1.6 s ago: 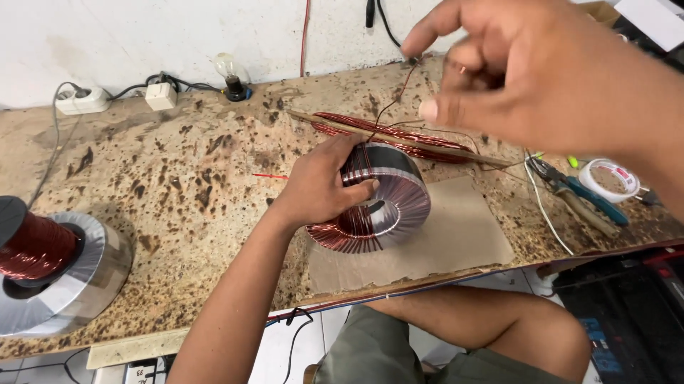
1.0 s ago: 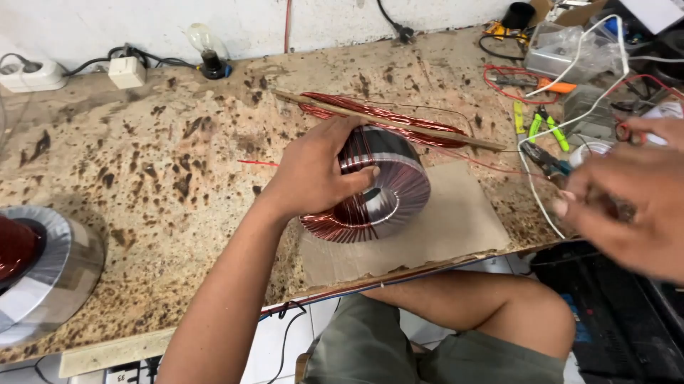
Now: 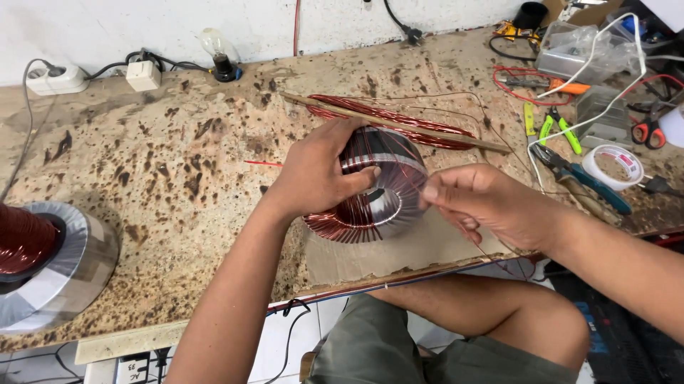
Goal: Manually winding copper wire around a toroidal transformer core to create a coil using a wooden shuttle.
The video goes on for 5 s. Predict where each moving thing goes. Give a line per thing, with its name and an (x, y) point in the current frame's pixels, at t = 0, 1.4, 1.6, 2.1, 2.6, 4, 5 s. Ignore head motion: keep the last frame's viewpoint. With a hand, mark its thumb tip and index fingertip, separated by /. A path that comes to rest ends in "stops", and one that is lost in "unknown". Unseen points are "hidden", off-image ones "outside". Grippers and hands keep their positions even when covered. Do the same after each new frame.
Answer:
toroidal transformer core: (367, 186) (369, 185) (369, 185) (366, 182) (372, 183) (389, 222) (383, 208)
loose copper wire strand: (444, 208) (438, 169) (410, 112) (386, 99) (389, 85) (447, 158) (441, 148)
left hand: (371, 173)/(365, 120) (377, 172)/(364, 120) (375, 174)/(365, 121) (374, 176)/(365, 121) (375, 178)/(364, 123) (401, 255)/(387, 174) (392, 242)/(378, 174)
right hand: (430, 186)/(425, 210) (406, 230)/(418, 169) (392, 135)/(403, 97) (384, 111)/(375, 103) (388, 93)/(378, 90) (426, 171)/(419, 156) (394, 137)/(410, 90)

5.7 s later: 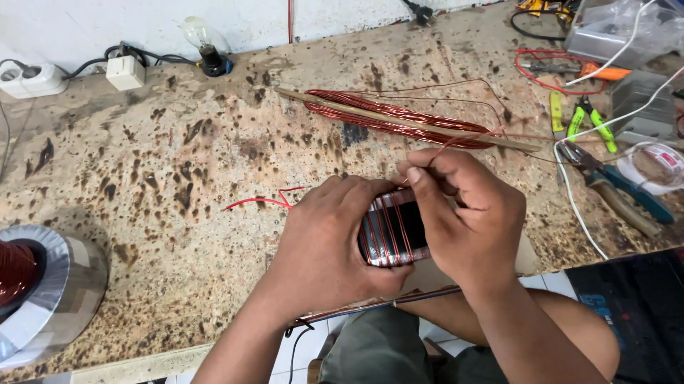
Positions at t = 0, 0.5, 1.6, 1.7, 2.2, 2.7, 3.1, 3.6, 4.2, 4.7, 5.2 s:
toroidal transformer core: (383, 233) (365, 209) (382, 207) (381, 209) (373, 213) (383, 214) (382, 210) (389, 211) (386, 204) (382, 204) (383, 210)
wooden shuttle wound with copper wire: (402, 119) (402, 119) (402, 119) (402, 119) (402, 119) (402, 119) (402, 119) (402, 119) (399, 119) (497, 139) (497, 139)
loose copper wire strand: (438, 156) (400, 139) (404, 87) (395, 80) (406, 135) (411, 258) (404, 291) (421, 306) (426, 292) (426, 292) (409, 309)
left hand: (401, 265)/(395, 190) (380, 216)/(374, 150) (396, 224)/(369, 139) (395, 222)/(370, 137) (397, 221)/(370, 144) (398, 220)/(377, 141) (402, 219)/(374, 138) (395, 218)/(372, 137) stops
right hand: (415, 168)/(413, 160) (396, 147)/(397, 133) (412, 53)/(388, 62) (405, 47)/(378, 58) (426, 120)/(393, 140) (468, 326)/(439, 330) (476, 356)/(433, 377) (620, 347)/(569, 333) (444, 153)/(454, 125) (528, 247)/(494, 239) (423, 317)/(396, 302)

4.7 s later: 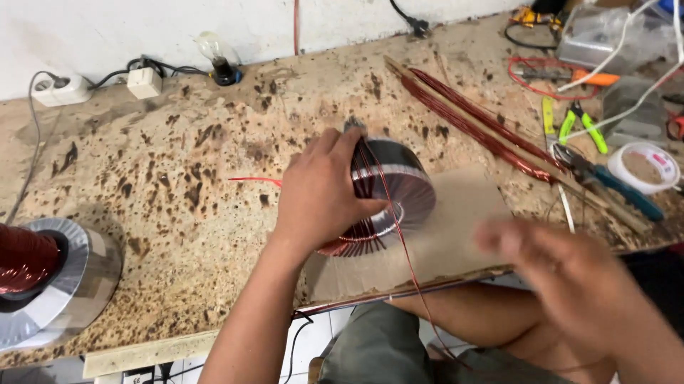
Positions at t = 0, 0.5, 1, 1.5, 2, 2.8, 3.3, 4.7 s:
loose copper wire strand: (417, 286) (400, 299) (405, 247) (423, 243) (419, 239) (395, 198) (383, 207) (384, 242)
left hand: (388, 206)/(359, 131) (386, 206)/(362, 133) (385, 208)/(361, 134) (381, 212)/(359, 137) (381, 213)/(357, 137) (370, 200)/(367, 137) (375, 184)/(380, 148) (382, 183)/(382, 138)
right hand: (507, 234)/(480, 230) (413, 305)/(389, 294) (397, 205)/(386, 202) (405, 202)/(407, 196) (392, 193)/(390, 193) (396, 198)/(378, 201) (385, 215)/(371, 215) (391, 247)/(374, 239)

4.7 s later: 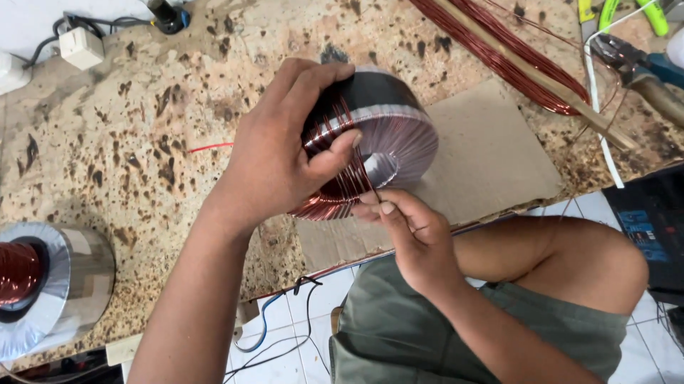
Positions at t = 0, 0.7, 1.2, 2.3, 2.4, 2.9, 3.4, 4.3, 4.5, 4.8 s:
loose copper wire strand: (377, 198) (381, 251) (385, 263) (389, 258) (386, 258) (388, 264) (418, 243) (410, 244) (408, 228) (395, 240)
right hand: (385, 205)/(365, 195) (391, 266)/(379, 260) (395, 281)/(385, 278) (398, 274)/(392, 277) (395, 273)/(392, 281) (392, 269)/(388, 278) (433, 264)/(431, 273) (423, 251)/(402, 261) (421, 262)/(435, 273) (409, 285)/(403, 250)

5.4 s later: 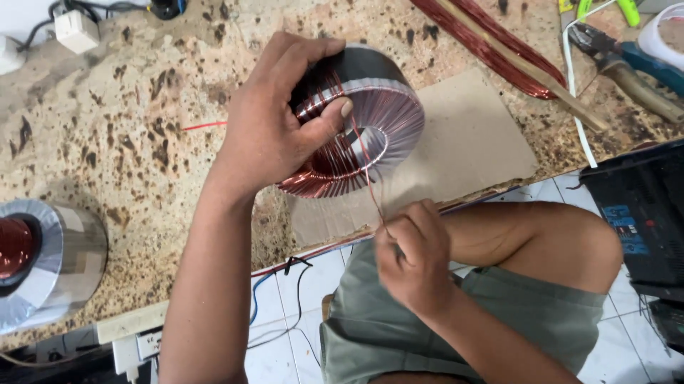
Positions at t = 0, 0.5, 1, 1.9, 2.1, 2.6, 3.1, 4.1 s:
toroidal transformer core: (351, 123) (349, 127) (344, 123) (344, 121) (342, 121) (326, 122) (336, 119) (355, 115)
loose copper wire strand: (382, 217) (387, 190) (362, 187) (353, 120) (354, 115) (351, 96) (354, 128) (356, 156)
left hand: (343, 104)/(338, 47) (344, 106)/(338, 50) (337, 103)/(332, 47) (338, 102)/(312, 46) (336, 100)/(313, 46) (331, 100)/(325, 47) (338, 96)/(331, 69) (354, 126)/(345, 39)
right hand: (393, 223)/(398, 241) (398, 198)/(401, 230) (367, 192)/(352, 172) (359, 125)/(353, 117) (358, 126)/(348, 110) (362, 103)/(338, 100) (361, 137)/(342, 149) (364, 161)/(347, 164)

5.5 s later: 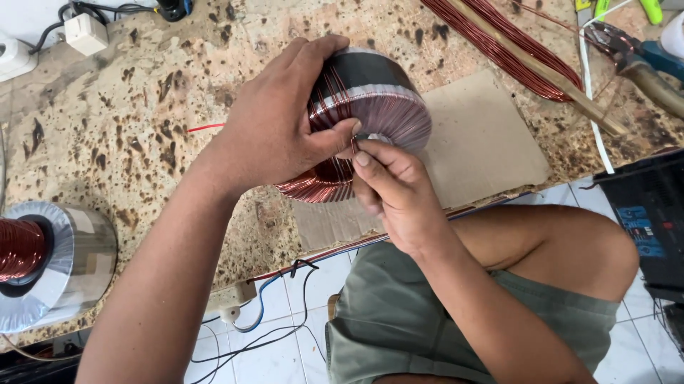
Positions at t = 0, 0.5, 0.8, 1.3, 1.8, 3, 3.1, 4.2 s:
toroidal transformer core: (355, 125) (353, 121) (354, 122) (358, 122) (361, 118) (345, 130) (341, 127) (345, 146)
wooden shuttle wound with copper wire: (504, 42) (504, 42) (504, 42) (504, 42) (504, 42) outside (647, 64) (312, 103)
loose copper wire strand: (357, 150) (364, 157) (368, 167) (363, 158) (358, 149) (371, 313) stops
left hand: (352, 126)/(342, 44) (350, 116)/(358, 69) (347, 111)/(346, 87) (358, 111)/(344, 91) (359, 151)/(332, 50) (358, 132)/(334, 48) (358, 125)/(332, 46) (367, 171)/(331, 66)
right hand: (358, 158)/(338, 159) (375, 172)/(367, 150) (378, 189)/(373, 161) (369, 174)/(351, 172) (353, 161)/(340, 163) (520, 96)/(560, 72) (567, 205)/(601, 185) (324, 35)/(339, 68)

